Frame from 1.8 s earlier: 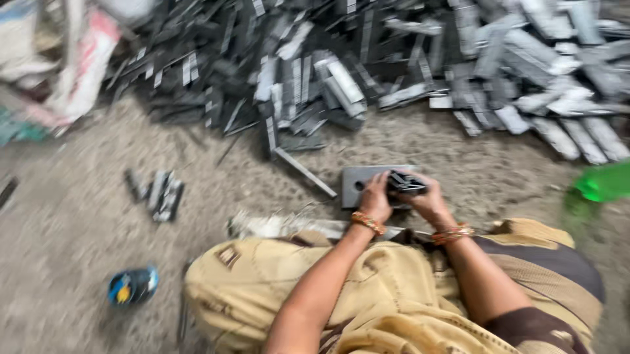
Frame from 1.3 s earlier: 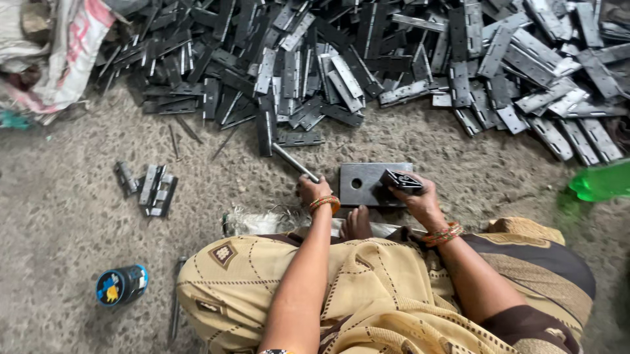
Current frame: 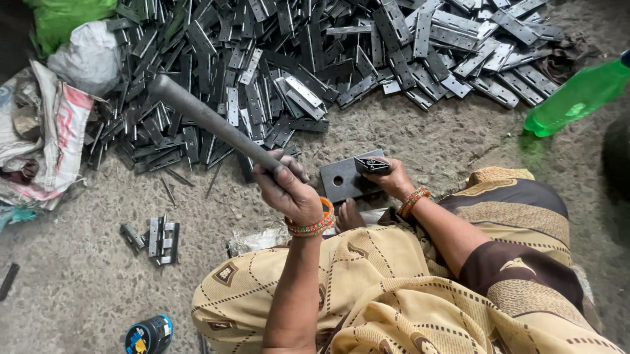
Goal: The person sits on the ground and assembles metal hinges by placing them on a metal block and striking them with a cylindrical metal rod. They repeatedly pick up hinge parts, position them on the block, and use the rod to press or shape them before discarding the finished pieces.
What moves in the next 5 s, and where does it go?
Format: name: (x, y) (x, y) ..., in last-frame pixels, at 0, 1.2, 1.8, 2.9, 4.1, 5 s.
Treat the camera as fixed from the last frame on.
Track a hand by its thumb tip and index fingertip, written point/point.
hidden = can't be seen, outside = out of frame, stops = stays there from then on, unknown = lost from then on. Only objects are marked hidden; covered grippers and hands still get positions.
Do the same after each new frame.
cylindrical metal rod: (226, 131) (313, 137) (365, 163) (269, 95) (347, 175) (324, 144)
stack of metal hinges: (373, 165) (371, 168) (382, 162) (366, 164) (366, 173) (359, 166)
left hand: (278, 170)/(282, 156) (325, 167)/(318, 151) (356, 187)/(353, 180) (306, 159)/(301, 141) (343, 189)/(339, 186) (324, 179)/(320, 169)

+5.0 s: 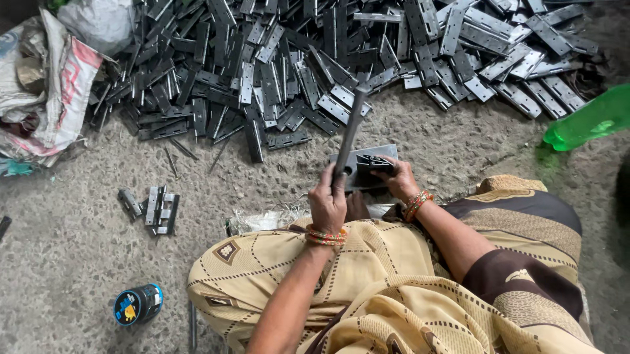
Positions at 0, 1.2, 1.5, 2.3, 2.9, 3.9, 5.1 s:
cylindrical metal rod: (348, 138) (295, 167) (292, 156) stops
stack of metal hinges: (375, 164) (375, 171) (376, 174) (409, 146) hidden hidden hidden
steel hinge: (321, 121) (321, 121) (321, 121) (321, 121) (321, 121) (321, 121) (302, 110)
left hand: (343, 174)/(339, 164) (305, 182)/(298, 182) (365, 183)/(357, 158) (363, 157)/(370, 158) (352, 162)/(353, 171) (353, 166)/(352, 173) (315, 123)/(299, 130)
right hand: (373, 174)/(373, 159) (375, 181)/(373, 168) (378, 183)/(378, 167) (417, 144)/(410, 144) (326, 163)/(322, 159) (495, 80)/(498, 69) (400, 111)/(396, 108)

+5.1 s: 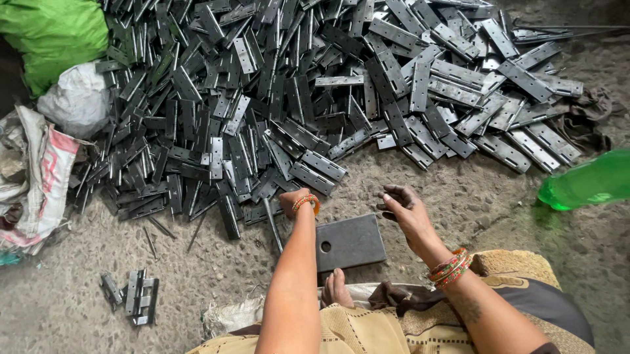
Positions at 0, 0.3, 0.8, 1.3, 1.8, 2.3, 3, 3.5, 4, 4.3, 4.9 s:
steel hinge: (288, 187) (295, 197) (311, 201) (322, 209) (361, 221) (389, 215) (384, 214) (386, 214) (365, 225) (373, 232) (365, 239)
left hand: (305, 194)/(290, 200) (306, 194)/(301, 198) (311, 203)/(315, 205) (331, 218)/(321, 213) (362, 237)/(356, 232) (385, 227)/(381, 221) (369, 221)/(376, 222) (375, 229)/(372, 225) (353, 230)/(361, 229) (328, 211)/(327, 210) (325, 188)/(312, 193)
right hand: (387, 198)/(384, 189) (388, 199)/(386, 191) (384, 200)/(383, 190) (381, 202)/(379, 194) (377, 211)/(384, 202) (377, 211)/(389, 205) (377, 216)/(380, 203) (385, 212)/(381, 209) (371, 221)/(367, 221) (375, 227)/(373, 223) (375, 237)/(380, 213)

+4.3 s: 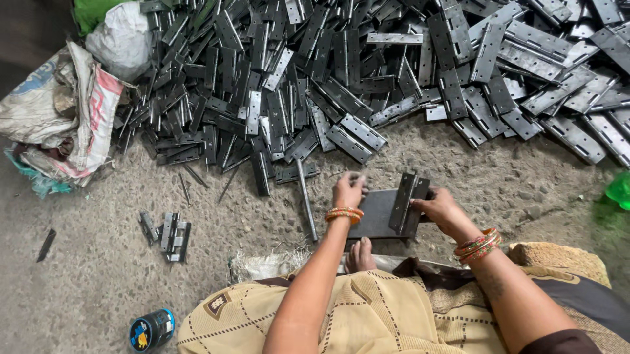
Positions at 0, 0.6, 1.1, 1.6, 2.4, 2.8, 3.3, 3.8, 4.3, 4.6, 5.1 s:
steel hinge: (409, 205) (399, 211) (404, 215) (412, 220) stops
steel hinge: (348, 145) (348, 143) (354, 155) (335, 158) (418, 187) (413, 190) (408, 210) (439, 252) (412, 256) (415, 263) (359, 188)
left hand: (363, 179)/(362, 178) (363, 155)/(349, 159) (353, 162)/(354, 165) (344, 174)/(328, 165) (409, 201)/(405, 192) (400, 199)/(401, 192) (392, 216)/(391, 206) (412, 252)/(412, 238) (401, 247)/(411, 238) (409, 260)/(419, 250) (366, 198)/(367, 199)
right hand: (411, 200)/(409, 196) (409, 210)/(418, 187) (417, 203)/(423, 186) (420, 190)/(425, 175) (412, 181)/(418, 173) (407, 184)/(414, 170) (411, 206)/(408, 197) (442, 233)/(440, 227) (421, 245)/(415, 237) (426, 257)/(421, 243) (453, 227)/(451, 215)

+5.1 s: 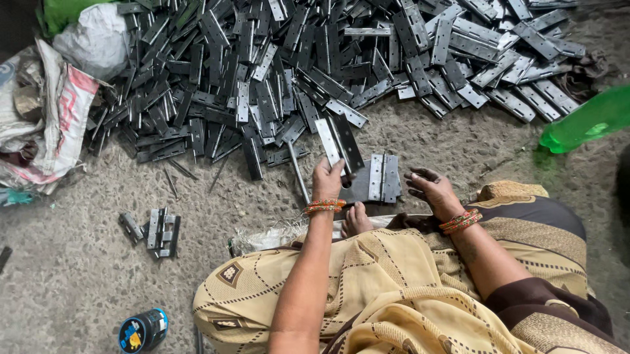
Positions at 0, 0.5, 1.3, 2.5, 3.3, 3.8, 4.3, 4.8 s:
steel hinge: (339, 146) (331, 172) (371, 173) stops
steel hinge: (346, 113) (346, 113) (346, 113) (346, 113) (329, 130) (295, 97) (327, 167) (385, 178)
left hand: (342, 160)/(343, 162) (331, 182)/(333, 188) (377, 196)/(374, 186) (328, 129)/(327, 130) (330, 136)/(331, 138) (299, 124)/(295, 120) (330, 187)/(322, 185) (377, 199)/(369, 188)
right hand: (414, 176)/(411, 170) (394, 183)/(391, 174) (395, 180)/(391, 170) (388, 167)/(387, 160) (383, 164)/(383, 156) (388, 170)/(386, 162) (391, 176)/(389, 168) (380, 177)/(377, 175)

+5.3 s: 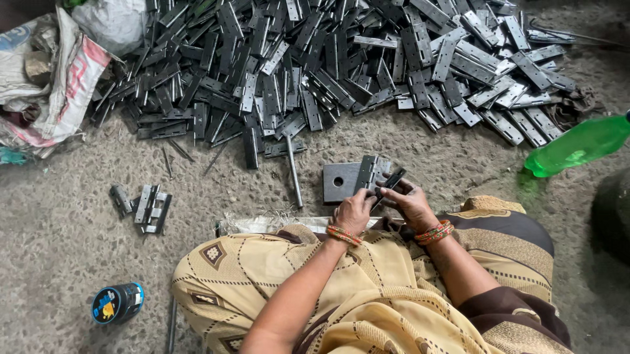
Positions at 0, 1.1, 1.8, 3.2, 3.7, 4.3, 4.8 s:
steel hinge: (387, 189) (357, 185) (359, 181) (356, 177) (356, 177) (356, 177) hidden
steel hinge: (285, 147) (285, 147) (285, 147) (277, 154) (287, 162) (319, 158) (356, 174)
left hand: (373, 197)/(370, 194) (351, 191)/(348, 192) (354, 195)/(344, 184) (271, 156)/(270, 152) (292, 165)/(288, 167) (322, 184)/(317, 176) (353, 197)/(348, 190)
right hand: (385, 190)/(384, 178) (396, 192)/(394, 181) (381, 188)/(382, 178) (379, 185)/(381, 175) (378, 181)/(381, 172) (380, 179)/(383, 169) (374, 183)/(371, 179)

